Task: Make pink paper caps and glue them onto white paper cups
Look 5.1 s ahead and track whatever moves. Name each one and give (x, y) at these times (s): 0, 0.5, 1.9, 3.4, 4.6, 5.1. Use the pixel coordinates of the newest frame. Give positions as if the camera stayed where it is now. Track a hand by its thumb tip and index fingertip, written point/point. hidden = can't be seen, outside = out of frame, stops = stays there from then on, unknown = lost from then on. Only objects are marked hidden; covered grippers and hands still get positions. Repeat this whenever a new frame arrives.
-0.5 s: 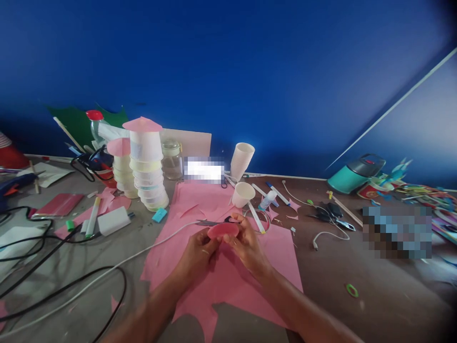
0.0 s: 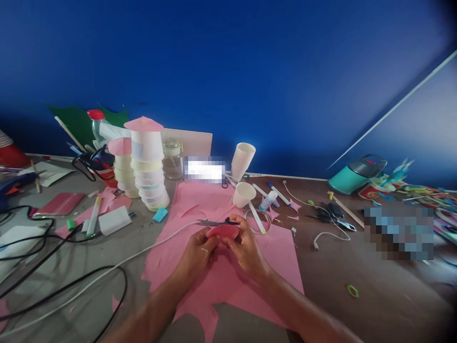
pink paper cone cap: (223, 232) (222, 234) (224, 244) (227, 238) (227, 237) (244, 228)
left hand: (223, 233)/(218, 244) (224, 235)/(222, 242) (206, 238)/(216, 236) (223, 231)/(211, 243) (222, 230)/(214, 244) (215, 223)/(214, 237)
right hand: (223, 237)/(230, 218) (225, 241)/(230, 219) (244, 218)/(231, 223) (232, 234)/(232, 221) (225, 249)/(226, 223) (260, 214)/(235, 221)

